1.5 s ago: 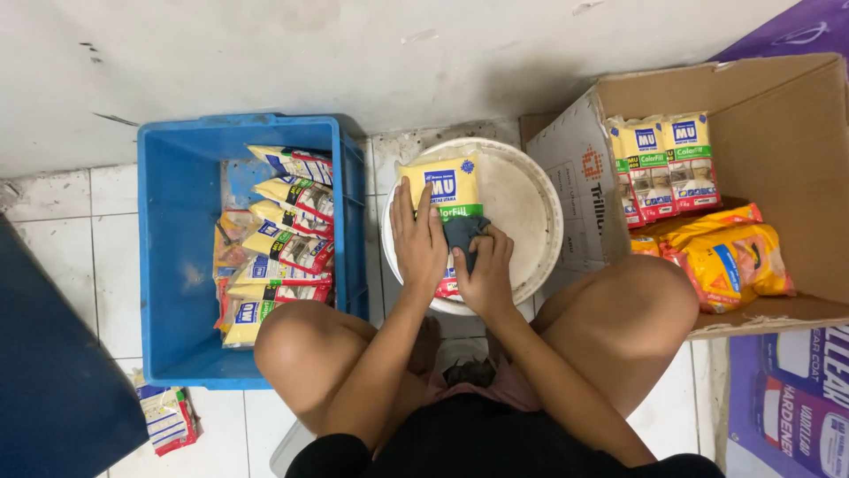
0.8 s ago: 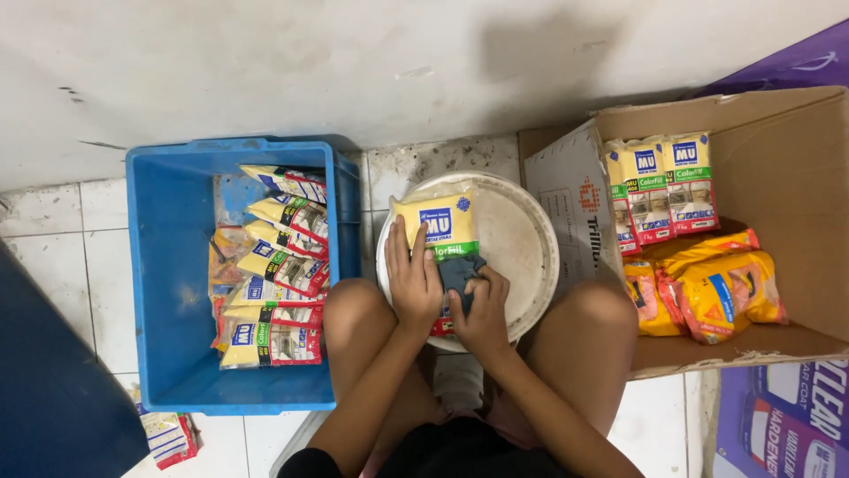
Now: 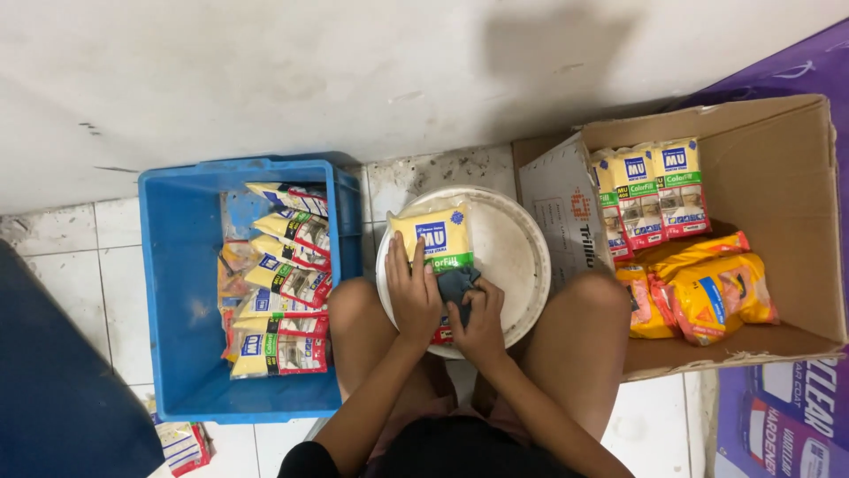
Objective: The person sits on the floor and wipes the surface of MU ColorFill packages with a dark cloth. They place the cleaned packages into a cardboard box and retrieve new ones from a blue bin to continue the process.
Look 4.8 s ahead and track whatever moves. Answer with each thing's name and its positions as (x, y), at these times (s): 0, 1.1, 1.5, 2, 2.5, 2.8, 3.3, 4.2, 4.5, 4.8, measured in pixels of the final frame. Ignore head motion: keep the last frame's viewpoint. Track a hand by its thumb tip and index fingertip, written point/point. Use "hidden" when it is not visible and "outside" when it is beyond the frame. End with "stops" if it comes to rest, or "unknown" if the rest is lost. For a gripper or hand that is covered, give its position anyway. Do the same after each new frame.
yellow and red MU ColorFill package: (436, 271) (437, 281) (441, 279) (461, 273) (467, 269) stops
dark blue-grey cloth: (459, 288) (459, 289) (458, 280) (458, 252) (465, 242) (466, 239) (471, 247) (474, 276) (475, 269) (474, 269)
left hand: (425, 265)/(422, 238) (427, 269)/(423, 245) (433, 267)/(427, 237) (443, 261)/(443, 226) (454, 249)/(451, 213) (471, 277)/(449, 226) (485, 280)/(450, 225) (473, 297)/(457, 221) stops
right hand: (451, 303)/(466, 306) (450, 306)/(463, 303) (465, 299)/(460, 280) (463, 266)/(455, 245) (479, 267)/(456, 250) (472, 254)/(461, 233) (474, 266)/(461, 245) (479, 285)/(466, 274) stops

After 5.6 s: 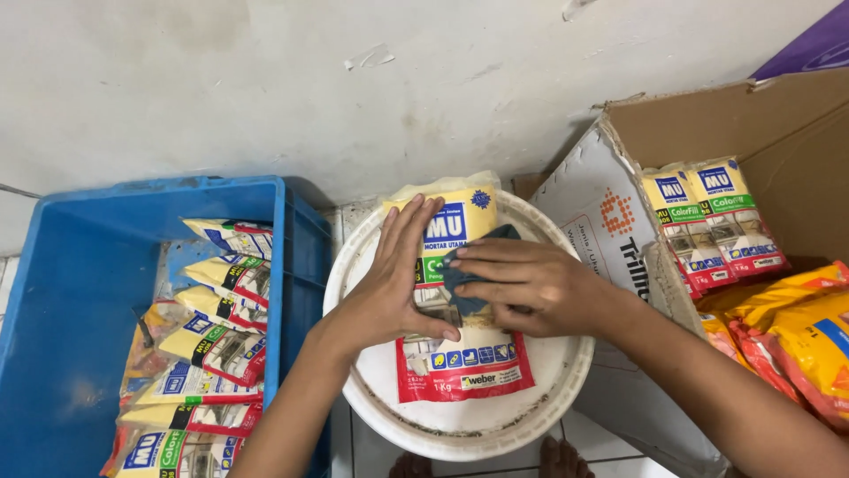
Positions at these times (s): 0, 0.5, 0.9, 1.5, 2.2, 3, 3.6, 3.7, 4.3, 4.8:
yellow and red MU ColorFill package: (455, 285) (453, 287) (452, 287) (454, 287) (453, 287) (455, 288) (452, 285) (451, 282) (454, 282) (453, 318)
dark blue-grey cloth: (475, 271) (468, 278) (480, 258) (455, 279) (474, 250) (465, 247) (424, 317) (418, 286) (476, 245) (441, 350)
left hand: (467, 349)/(431, 207) (466, 349)/(434, 208) (464, 349)/(434, 209) (465, 345)/(435, 208) (463, 344)/(435, 210) (459, 335)/(436, 211) (376, 228)/(405, 188) (364, 222)/(399, 182) (382, 224)/(400, 188) (396, 233)/(424, 234)
right hand: (484, 294)/(457, 293) (482, 302)/(454, 303) (488, 269)/(463, 259) (456, 322)/(427, 309) (478, 278)/(446, 262) (469, 276)/(443, 251) (429, 349)/(403, 342) (423, 316)/(397, 303) (480, 279)/(459, 245) (457, 389)/(425, 370)

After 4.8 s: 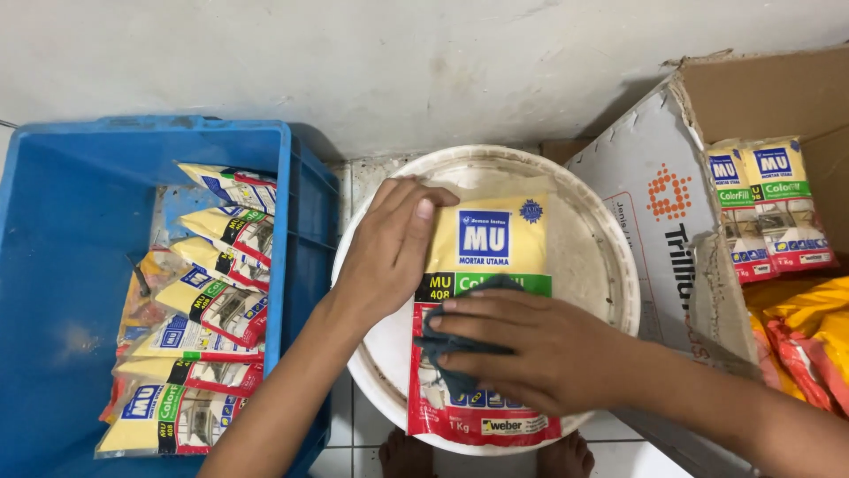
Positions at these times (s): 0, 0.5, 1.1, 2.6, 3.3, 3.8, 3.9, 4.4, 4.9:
dark blue-grey cloth: (464, 340) (477, 229) (487, 217) (488, 227) (456, 347) (481, 272) (460, 325) (497, 222) (452, 363)
left hand: (425, 204)/(453, 206) (409, 199)/(447, 167) (408, 191)/(447, 170) (420, 199)/(458, 183) (439, 211)/(469, 193) stops
right hand: (481, 386)/(445, 362) (478, 276)/(448, 247) (492, 240)/(467, 206) (494, 261)/(467, 229) (469, 402)/(432, 385) (482, 317)/(452, 299) (471, 383)/(434, 369) (497, 250)/(479, 227) (463, 421)/(427, 404)

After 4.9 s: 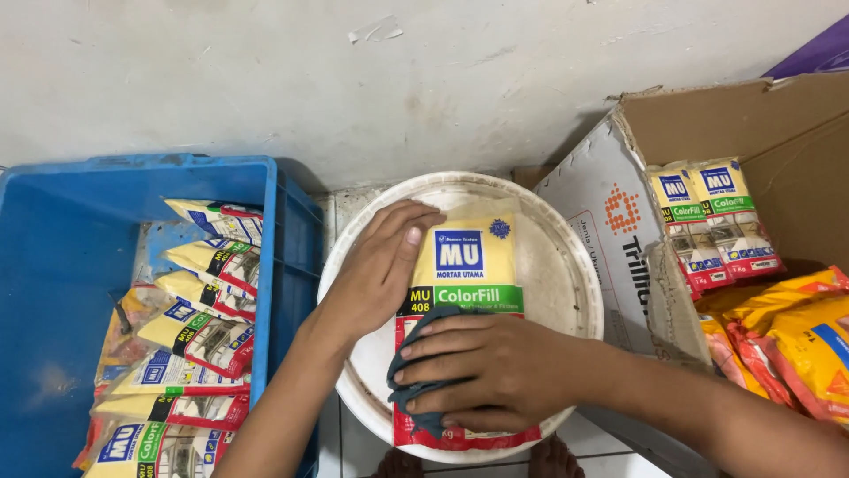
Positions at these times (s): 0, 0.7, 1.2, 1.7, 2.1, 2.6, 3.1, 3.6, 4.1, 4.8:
dark blue-grey cloth: (431, 369) (437, 332) (461, 247) (432, 357) (468, 241) (440, 309) (439, 328) (472, 233) (435, 350) (466, 242)
left hand: (415, 229)/(444, 218) (410, 230)/(441, 216) (414, 231)/(423, 185) (415, 225)/(420, 182) (415, 225)/(422, 183) (414, 225)/(421, 182) (414, 223)/(421, 183) (415, 224)/(424, 183) (410, 224)/(424, 185) (415, 226)/(430, 196)
right hand: (443, 423)/(409, 410) (443, 387)/(410, 366) (461, 282)/(438, 251) (451, 410)/(415, 395) (472, 276)/(447, 244) (455, 356)/(421, 329) (450, 384)/(414, 365) (472, 260)/(453, 228) (446, 400)/(414, 383) (465, 264)/(443, 236)

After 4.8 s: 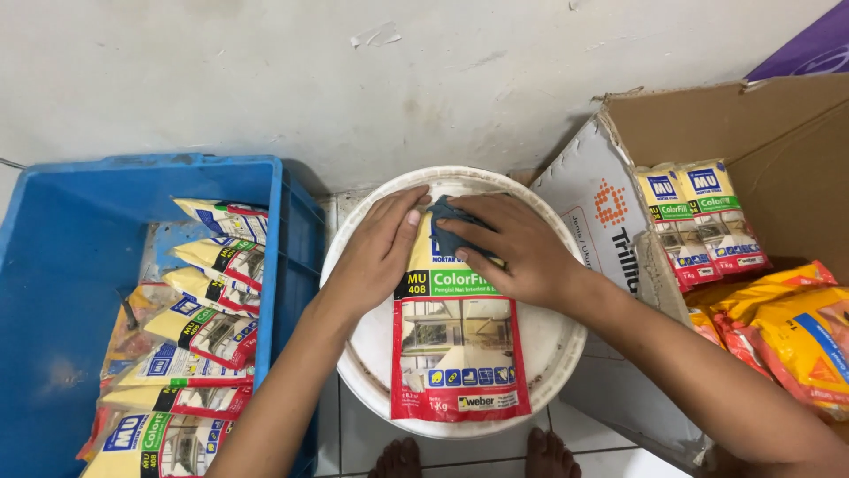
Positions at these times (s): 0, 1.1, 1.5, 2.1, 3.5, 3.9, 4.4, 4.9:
dark blue-grey cloth: (460, 230) (453, 240) (436, 331) (441, 254) (420, 380) (474, 271) (468, 252) (431, 284)
left hand: (413, 212)/(427, 187) (429, 195)/(446, 183) (437, 216)/(466, 214) (410, 190)/(425, 155) (418, 198)/(440, 180) (428, 209)/(441, 194) stops
right hand: (459, 250)/(439, 224) (456, 263)/(431, 238) (449, 365)/(408, 351) (442, 275)/(418, 247) (432, 433)/(402, 420) (465, 322)/(461, 244) (460, 297)/(448, 234) (427, 340)/(400, 309)

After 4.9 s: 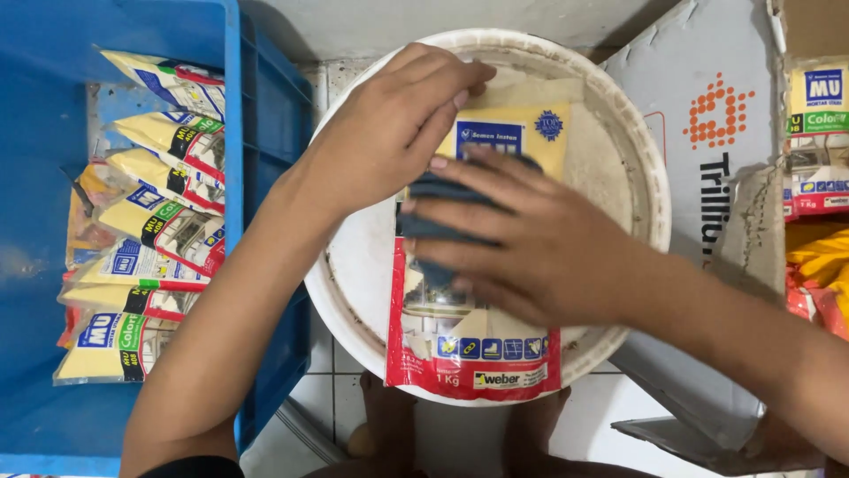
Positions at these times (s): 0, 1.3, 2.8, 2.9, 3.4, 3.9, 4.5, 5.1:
yellow and red MU ColorFill package: (480, 239) (476, 241) (476, 242) (475, 243) (482, 242) (481, 239) (562, 212) (534, 202)
dark blue-grey cloth: (458, 219) (508, 155) (438, 143) (530, 100) (615, 276) (608, 272) (554, 251) (492, 269)
left hand: (461, 95)/(489, 76) (453, 78)/(481, 52) (393, 51)/(423, 15) (403, 130)/(419, 79) (428, 235)/(411, 173) (453, 248)/(417, 180) (449, 211)/(488, 116) (430, 141)/(444, 75)
right hand: (446, 297)/(410, 250) (507, 236)/(480, 141) (436, 187)/(403, 148) (537, 132)/(516, 98) (563, 214)/(557, 241) (556, 202)/(549, 238) (497, 158)/(472, 186) (506, 328)/(457, 291)

